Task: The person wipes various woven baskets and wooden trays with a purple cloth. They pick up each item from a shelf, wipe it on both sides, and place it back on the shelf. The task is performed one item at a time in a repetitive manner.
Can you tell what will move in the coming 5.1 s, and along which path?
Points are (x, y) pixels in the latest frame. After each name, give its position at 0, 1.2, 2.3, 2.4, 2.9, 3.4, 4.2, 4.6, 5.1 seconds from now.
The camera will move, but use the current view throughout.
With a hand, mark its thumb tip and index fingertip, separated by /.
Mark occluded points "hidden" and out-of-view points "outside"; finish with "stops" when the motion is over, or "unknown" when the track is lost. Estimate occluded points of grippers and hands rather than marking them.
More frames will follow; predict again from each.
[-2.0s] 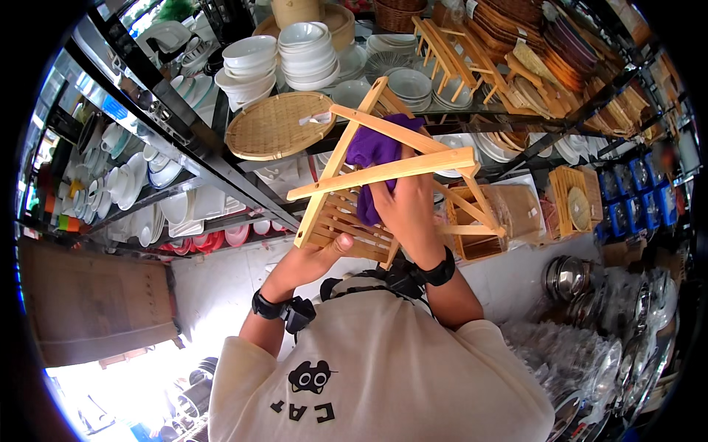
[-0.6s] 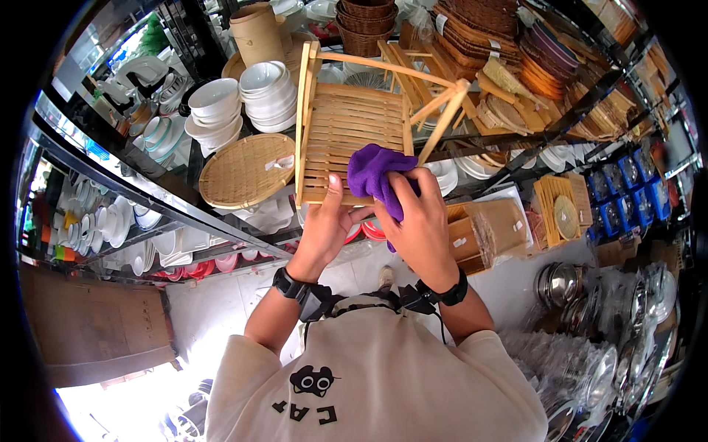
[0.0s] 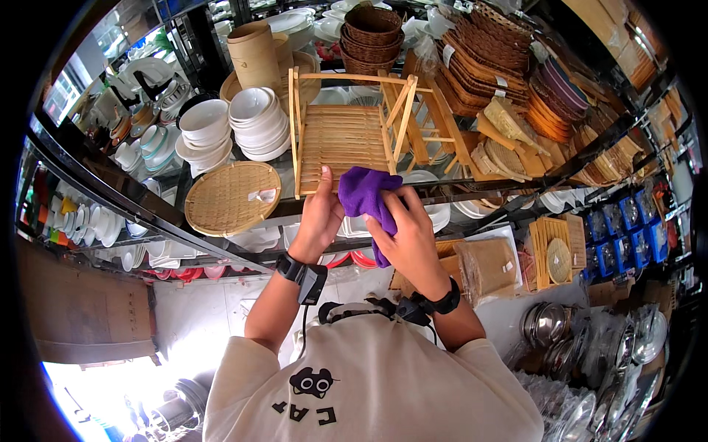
purple cloth: (367, 197) (368, 206) (424, 205) (422, 207) (379, 223) (366, 237) (298, 222) (282, 265) (376, 229)
slatted wooden folding rack: (345, 138) (343, 120) stops
round woven bamboo tray: (232, 198) (232, 198) (232, 198) (232, 198) (232, 198) (233, 197) (276, 246) (279, 232) (302, 225)
left hand: (324, 168)/(349, 169) (351, 232)/(354, 208) (344, 136)/(339, 124) (330, 155)/(331, 144) (237, 236)/(245, 232) (218, 225)/(231, 218) (263, 278)/(255, 253) (261, 276)/(253, 247) (255, 247)/(263, 228)
right hand: (369, 219)/(378, 195) (364, 214)/(367, 200) (431, 210)/(423, 193) (427, 211)/(420, 196) (381, 228)/(374, 215) (367, 240)/(365, 228) (302, 229)/(307, 206) (306, 274)/(289, 265) (385, 239)/(383, 220)

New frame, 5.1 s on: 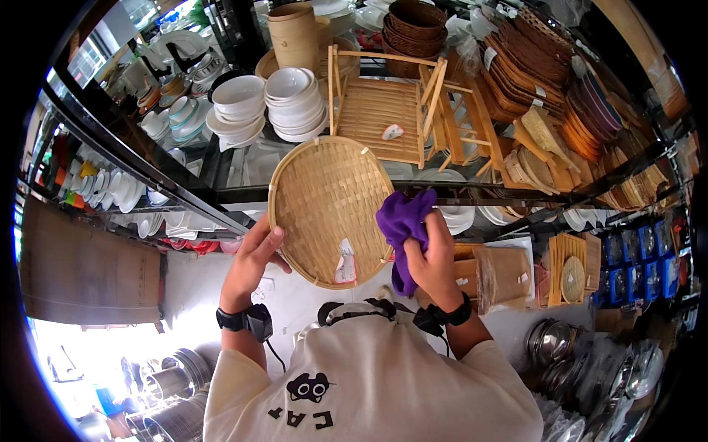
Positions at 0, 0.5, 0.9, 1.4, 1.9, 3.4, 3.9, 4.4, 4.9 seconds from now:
purple cloth: (404, 224) (430, 257) (424, 222) (420, 210) (449, 190) (354, 214) (419, 191) (436, 200) (450, 248)
round woven bamboo tray: (331, 211) (378, 184) (386, 150) (376, 140) (372, 147) (370, 260) (362, 218) (374, 203) (369, 153)
left hand: (280, 229)/(289, 209) (311, 154)/(336, 166) (330, 192)/(348, 193) (343, 181)/(355, 169) (334, 199)/(343, 184) (335, 267)/(335, 253) (305, 270)/(317, 235) (316, 267)/(326, 236) (334, 212)/(344, 188)
right hand: (411, 235)/(413, 216) (427, 223)/(420, 220) (430, 182)/(419, 182) (426, 171)/(412, 174) (461, 170)/(454, 160) (372, 233)/(355, 209) (428, 180)/(434, 148) (429, 207)/(425, 194) (457, 232)/(450, 220)

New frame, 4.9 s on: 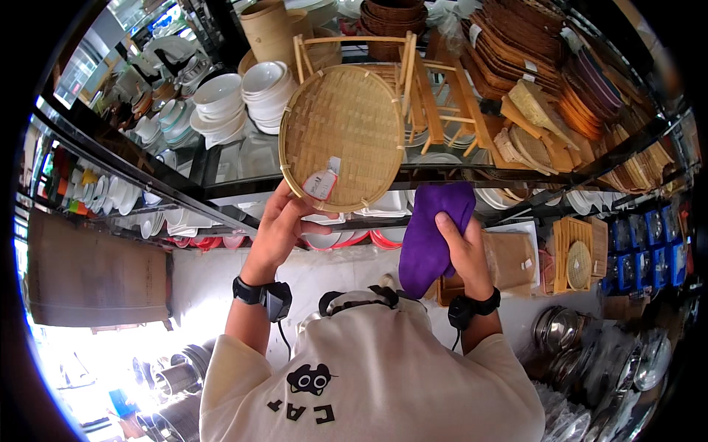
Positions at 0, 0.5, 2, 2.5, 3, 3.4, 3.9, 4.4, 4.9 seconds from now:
purple cloth: (431, 232) (464, 231) (456, 229) (490, 198) (478, 177) (499, 215) (492, 241) (415, 257) (364, 224)
round woven bamboo tray: (342, 138) (345, 115) (356, 83) stops
wooden peg plate rack: (447, 96) (447, 96) (447, 96) (447, 96) (452, 94) (470, 112) (463, 153) (357, 188) (291, 212)
left hand: (305, 199)/(317, 175) (306, 150)/(320, 139) (324, 119)/(323, 127) (428, 138)/(418, 153) (438, 140)/(425, 145) (445, 179)/(435, 179) (437, 188)/(417, 143) (329, 204)/(334, 216) (276, 219)/(271, 237)
right hand: (438, 215)/(432, 203) (462, 223)/(461, 212) (454, 222)/(453, 212) (497, 174)/(493, 168) (480, 140)/(476, 140) (497, 196)/(496, 188) (474, 244)/(477, 233) (394, 264)/(406, 254) (385, 238)/(384, 181)

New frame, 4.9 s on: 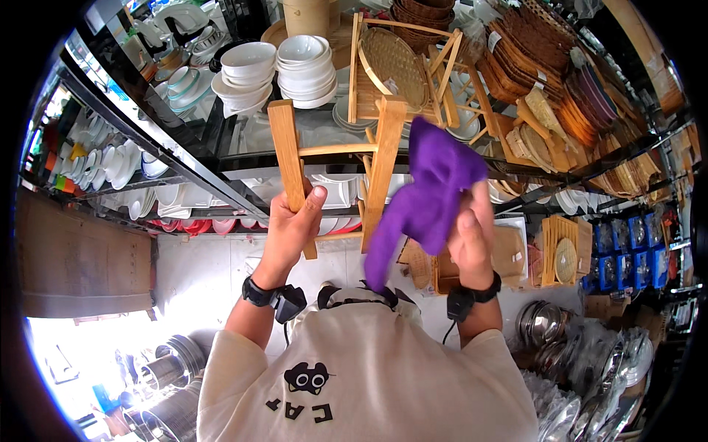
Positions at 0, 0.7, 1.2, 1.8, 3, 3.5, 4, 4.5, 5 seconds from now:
purple cloth: (429, 193) (328, 233) (321, 238) (321, 233) (338, 260) (320, 260) (378, 244) (361, 253) (384, 222)
wooden peg plate rack: (337, 182) (291, 183) (294, 206) (294, 226) (290, 255) (279, 251) (308, 246) (301, 225) (272, 230)
left hand: (320, 189)/(310, 209) (234, 191)/(271, 220) (241, 205)/(271, 238) (239, 217)/(269, 249) (237, 226)/(260, 266) (230, 222)/(253, 263) (244, 221)/(276, 264) (249, 201)/(280, 241) (214, 206)/(260, 243)
right hand: (452, 206)/(447, 157) (324, 228)/(350, 203) (321, 212)/(353, 175) (328, 193)/(352, 156) (327, 227)/(338, 186) (305, 275)/(302, 230) (363, 259)/(351, 223) (353, 263)/(343, 229) (369, 226)/(363, 202)

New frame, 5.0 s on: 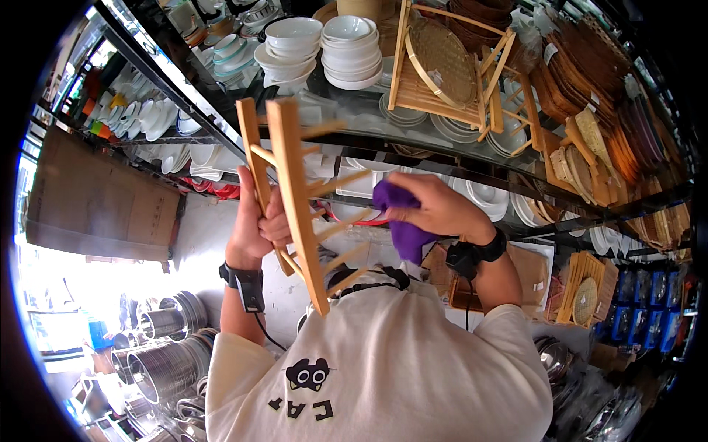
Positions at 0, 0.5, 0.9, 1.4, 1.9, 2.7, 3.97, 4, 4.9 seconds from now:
purple cloth: (403, 217) (381, 202) (358, 243) (374, 218) (365, 238) (399, 198) (423, 204) (430, 201) (522, 180)
wooden peg plate rack: (285, 202) (285, 176) (303, 182) (285, 168) (296, 164) (324, 149) (309, 93) stops
left hand: (232, 169)/(270, 213) (238, 149)/(263, 188) (246, 153)/(274, 196) (239, 143)/(261, 182) (247, 137)/(272, 177) (262, 160)/(295, 157) (283, 106)/(304, 106) (283, 106)/(305, 106) (300, 166)/(307, 167)
right hand: (385, 218)/(385, 191) (380, 220)/(378, 179) (347, 250)/(344, 224) (366, 232)/(364, 198) (377, 249)/(360, 231) (395, 173)/(402, 158) (420, 187)/(429, 172) (427, 184)/(436, 170) (536, 142)/(531, 144)

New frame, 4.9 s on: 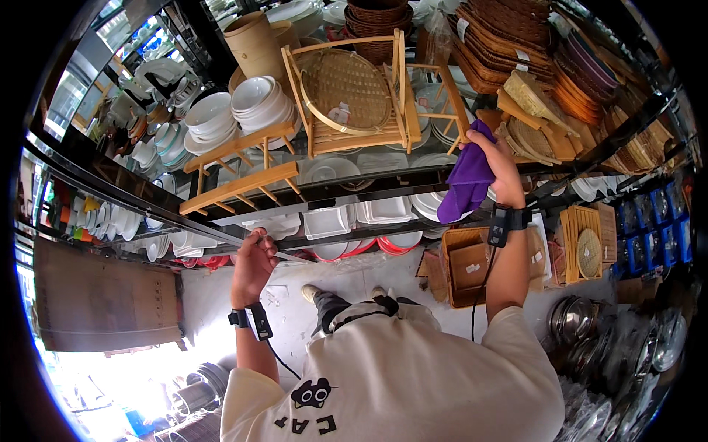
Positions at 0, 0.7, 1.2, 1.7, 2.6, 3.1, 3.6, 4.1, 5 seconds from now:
purple cloth: (468, 175) (483, 261) (394, 343) (357, 300) (398, 288) (392, 295) (442, 271) (384, 301) (433, 145)
wooden peg plate rack: (434, 97) (461, 153) (334, 226) (309, 267) (313, 274) (364, 253) (330, 253) (309, 263) (276, 269)
left hand: (255, 234)/(262, 233) (304, 229)/(320, 234) (326, 214)/(342, 204) (300, 248)/(312, 248) (306, 247)/(316, 255) (353, 231)/(358, 233) (311, 230)/(323, 221) (288, 241)/(303, 243) (263, 249)/(277, 254)
right hand: (470, 131)/(466, 135) (495, 233)/(498, 216) (380, 352)/(390, 318) (360, 298)/(393, 256) (395, 284)/(412, 257) (399, 300)/(395, 275) (431, 296)/(432, 249) (395, 311)/(379, 285) (424, 142)/(446, 119)

